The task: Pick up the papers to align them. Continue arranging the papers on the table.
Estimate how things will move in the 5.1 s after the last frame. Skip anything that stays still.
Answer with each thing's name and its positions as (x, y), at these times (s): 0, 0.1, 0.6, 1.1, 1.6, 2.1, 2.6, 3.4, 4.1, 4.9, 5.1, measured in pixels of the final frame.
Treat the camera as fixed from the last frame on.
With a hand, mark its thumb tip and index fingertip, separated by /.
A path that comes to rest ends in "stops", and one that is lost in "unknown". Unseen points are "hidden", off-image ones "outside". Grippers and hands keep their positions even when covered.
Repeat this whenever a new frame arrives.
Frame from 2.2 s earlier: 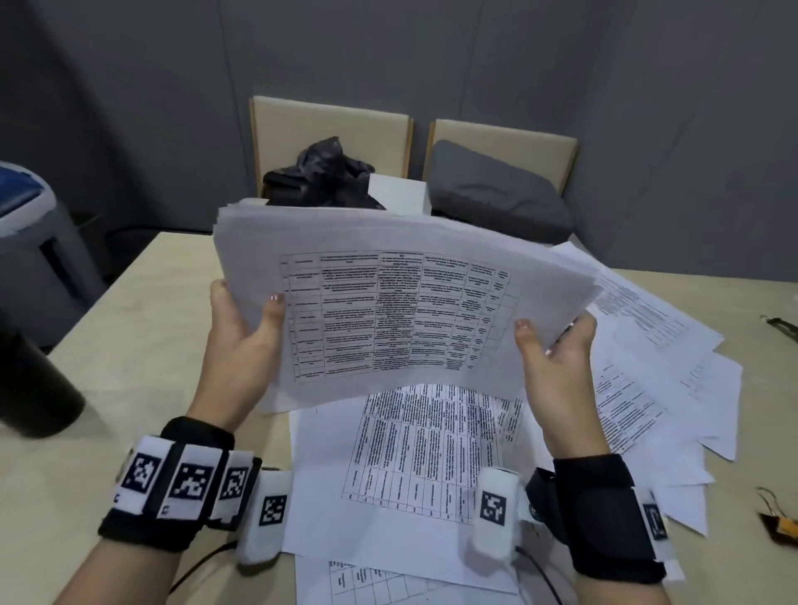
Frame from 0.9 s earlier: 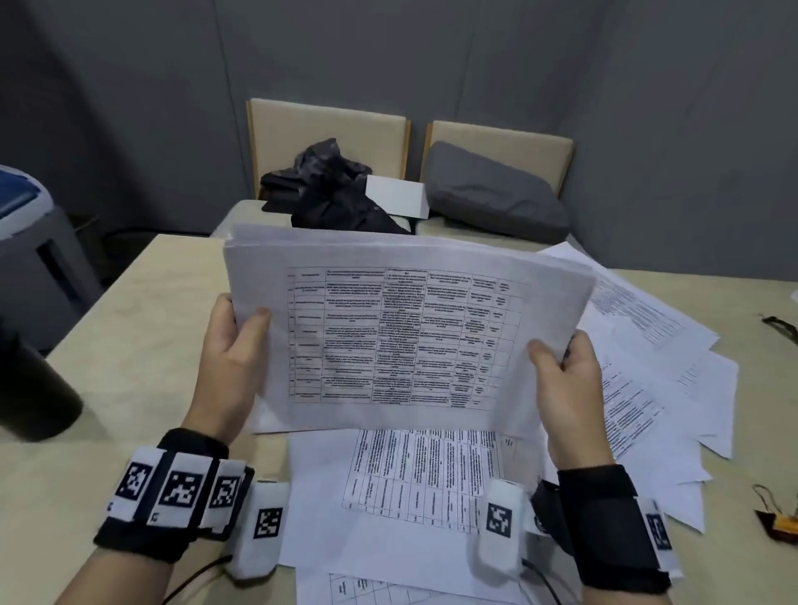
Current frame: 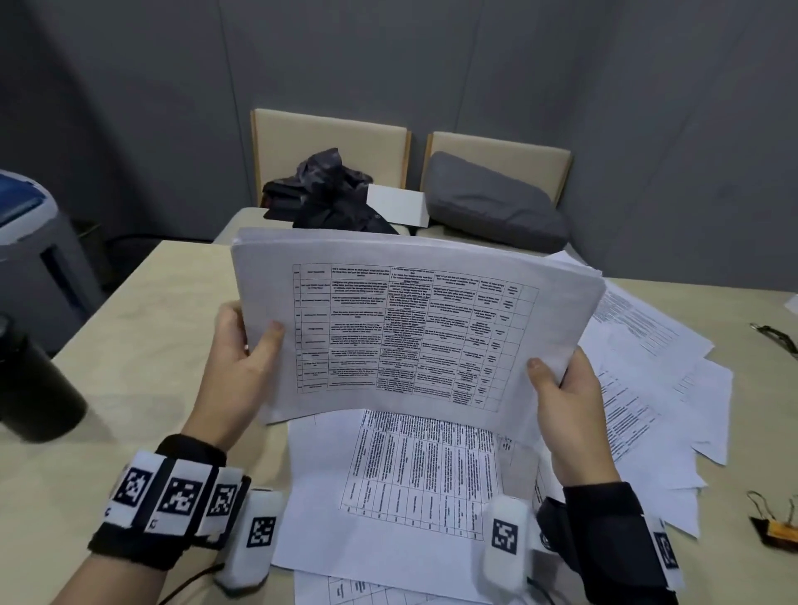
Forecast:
thick stack of printed papers: (409, 332) (416, 329) (455, 340) (445, 229) (434, 253) (360, 290) (309, 354) stops
small bunch of printed sheets: (405, 480) (405, 480) (405, 480) (405, 480) (405, 480) (405, 480) (423, 446) (378, 464) (463, 384) (575, 125) (485, 151)
left hand: (279, 317)/(271, 300) (266, 298)/(231, 263) (427, 338)/(437, 259) (362, 224)/(372, 210) (370, 295)/(367, 280) (291, 281)/(289, 285) (251, 344)/(236, 353) (253, 345)/(234, 357) (252, 346)/(237, 360) stops
right hand: (533, 356)/(531, 340) (539, 351)/(538, 333) (541, 341)/(558, 325) (590, 236)/(648, 214) (496, 296)/(489, 274) (466, 298)/(463, 299) (429, 383)/(457, 340) (408, 389)/(430, 352) (514, 383)/(513, 375) (595, 195)/(570, 182) (507, 220)/(511, 218)

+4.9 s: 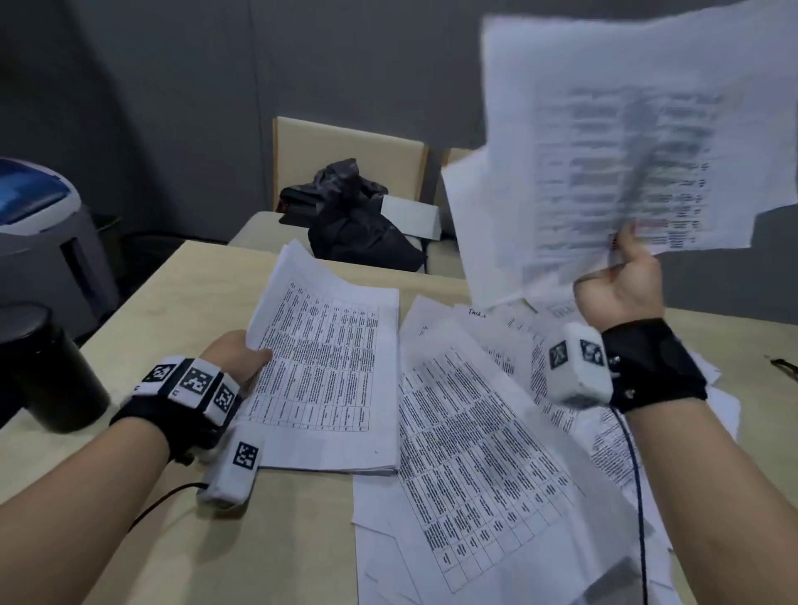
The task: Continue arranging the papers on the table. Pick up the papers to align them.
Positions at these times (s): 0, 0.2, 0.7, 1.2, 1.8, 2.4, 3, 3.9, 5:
thick stack of printed papers: (324, 364) (324, 363) (292, 323) (329, 380) (330, 375) (329, 375) (330, 374) (332, 377) (337, 350)
small bunch of printed sheets: (623, 162) (546, 184) (368, 357) (352, 374) hidden hidden hidden hidden hidden
bunch of printed sheets marked HR: (480, 455) (480, 455) (480, 455) (480, 455) (466, 458) (475, 416) (452, 409) (503, 326) (329, 356)
left hand: (269, 351)/(261, 364) (270, 352)/(261, 363) (269, 320)/(269, 346) (280, 345)/(268, 359) (264, 349)/(265, 355) (263, 348)/(265, 360) (265, 347)/(265, 355) (265, 348)/(263, 352) (286, 328)/(295, 316)
right hand: (619, 223)/(595, 208) (533, 242)/(536, 240) (408, 357)/(411, 340) (393, 350)/(425, 363) (458, 365)/(498, 342) (488, 361)/(507, 346) (451, 373)/(471, 350) (550, 311)/(547, 309) (406, 337)/(416, 344)

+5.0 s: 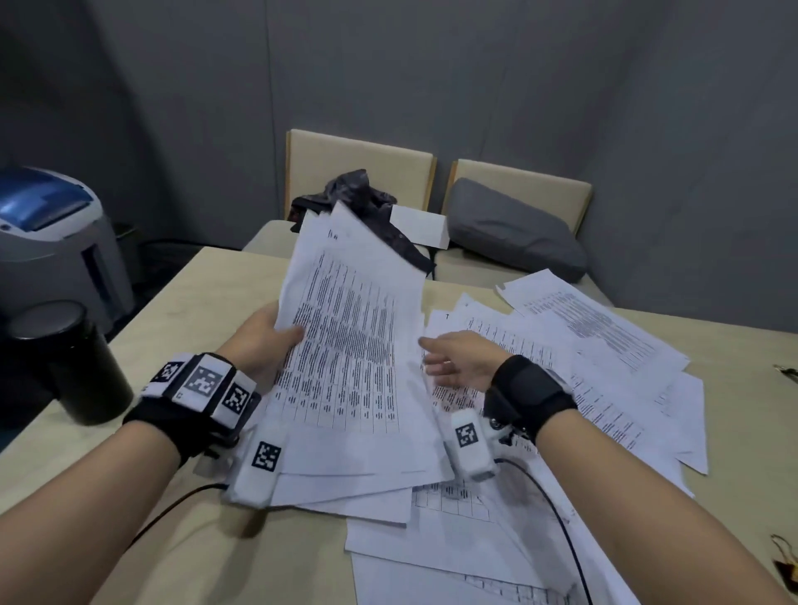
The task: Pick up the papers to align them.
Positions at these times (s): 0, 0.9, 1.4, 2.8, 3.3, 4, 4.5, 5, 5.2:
thick stack of printed papers: (349, 352) (403, 247) (410, 247) (408, 340) (422, 291) (422, 293) (411, 295) (412, 296) (415, 282)
left hand: (300, 329)/(309, 318) (364, 255)/(348, 234) (377, 278)/(364, 259) (312, 346)/(292, 354) (314, 284)/(310, 255) (342, 286)/(334, 273) (335, 295)/(330, 283) (344, 297)/(332, 288) (344, 289)/(336, 285)
right hand: (415, 340)/(425, 347) (456, 255)/(462, 242) (459, 265)/(471, 240) (526, 332)/(523, 302) (532, 326)/(535, 302) (509, 300)/(520, 286) (505, 298)/(509, 290) (527, 310)/(516, 305) (527, 308)/(515, 303)

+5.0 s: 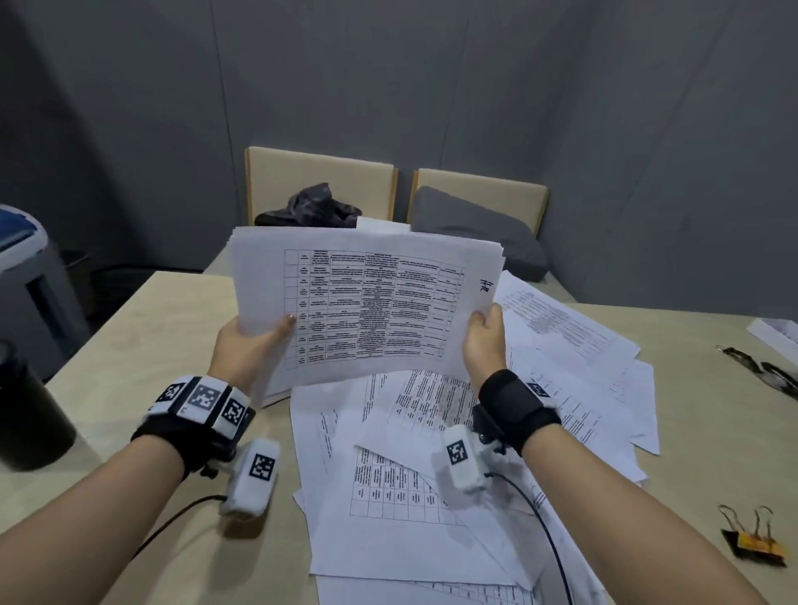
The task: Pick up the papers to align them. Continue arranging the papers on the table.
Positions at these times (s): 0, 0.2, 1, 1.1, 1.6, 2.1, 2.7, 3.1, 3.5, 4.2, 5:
thick stack of printed papers: (368, 307) (369, 292) (385, 324) (383, 327) (369, 262) (359, 278) (344, 359) (339, 386) stops
loose printed sheets with task list: (461, 412) (461, 412) (461, 412) (461, 412) (461, 412) (461, 412) (461, 412) (461, 412) (477, 386) (463, 383) (485, 415)
left hand: (297, 313)/(286, 304) (297, 305)/(289, 301) (266, 300)/(247, 288) (273, 284)/(228, 240) (310, 258)/(305, 260) (313, 296)/(313, 288) (305, 346)/(293, 350) (285, 365)/(274, 382) (284, 356)/(270, 380) stops
right hand: (480, 312)/(470, 308) (480, 310)/(469, 306) (497, 277)/(482, 263) (493, 261)/(478, 252) (475, 205)/(512, 177) (429, 270)/(429, 257) (391, 340)/(390, 336) (469, 349)/(481, 339) (519, 386)/(565, 370) (484, 392)/(507, 373) (556, 422)/(595, 402)

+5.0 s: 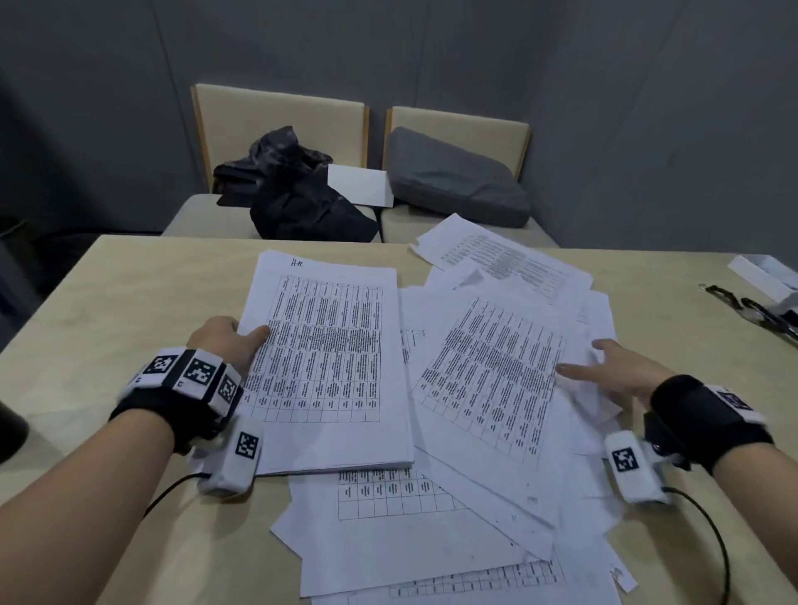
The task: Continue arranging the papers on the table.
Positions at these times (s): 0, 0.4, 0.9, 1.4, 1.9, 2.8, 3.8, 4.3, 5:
loose printed sheets with task list: (493, 380) (493, 376) (486, 375) (495, 367) (511, 352) (586, 307) (475, 385) (486, 357) (506, 339)
left hand: (268, 325)/(249, 350) (268, 328)/(250, 351) (267, 326)/(251, 351) (270, 329)/(245, 345) (266, 334)/(241, 331) stops
right hand: (551, 373)/(588, 350) (532, 359)/(568, 322) (527, 357)/(542, 331) (540, 361)/(540, 353) (553, 355)/(552, 354) (608, 345)/(597, 321) (496, 378)/(493, 364) (518, 347)/(501, 338) (518, 347)/(515, 347)

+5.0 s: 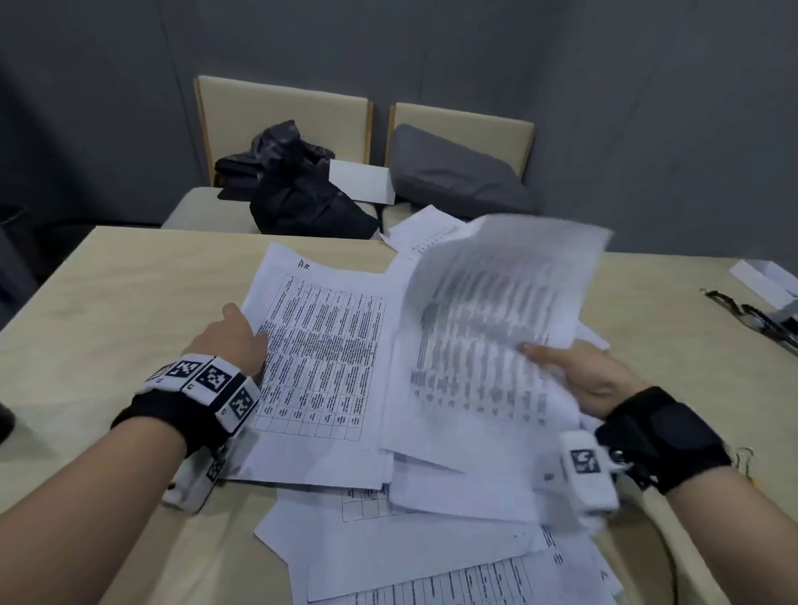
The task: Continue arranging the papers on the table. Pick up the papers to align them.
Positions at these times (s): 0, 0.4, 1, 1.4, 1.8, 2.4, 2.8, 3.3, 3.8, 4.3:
thick stack of printed papers: (319, 362) (317, 361) (311, 362) (301, 363) (319, 362) (319, 364) (343, 389) stops
loose printed sheets with task list: (489, 343) (597, 225) (429, 380) (413, 384) (492, 353) (557, 316) (648, 176) (574, 158) (585, 193) (572, 212)
left hand: (260, 332)/(231, 326) (259, 332)/(231, 324) (261, 332)/(233, 325) (260, 332)/(233, 325) (260, 331)/(232, 326) (262, 332)/(233, 327) (377, 239)/(328, 209) (503, 169)/(499, 142) (500, 209)/(503, 181) (492, 209)/(468, 194)
right hand: (512, 349)/(510, 348) (627, 239)/(609, 230) (472, 373)/(482, 362) (458, 384)/(474, 354) (546, 344)/(545, 346) (597, 345)/(595, 321) (680, 226)/(676, 203) (629, 227)/(643, 198) (626, 256)/(643, 244) (628, 265)/(638, 244)

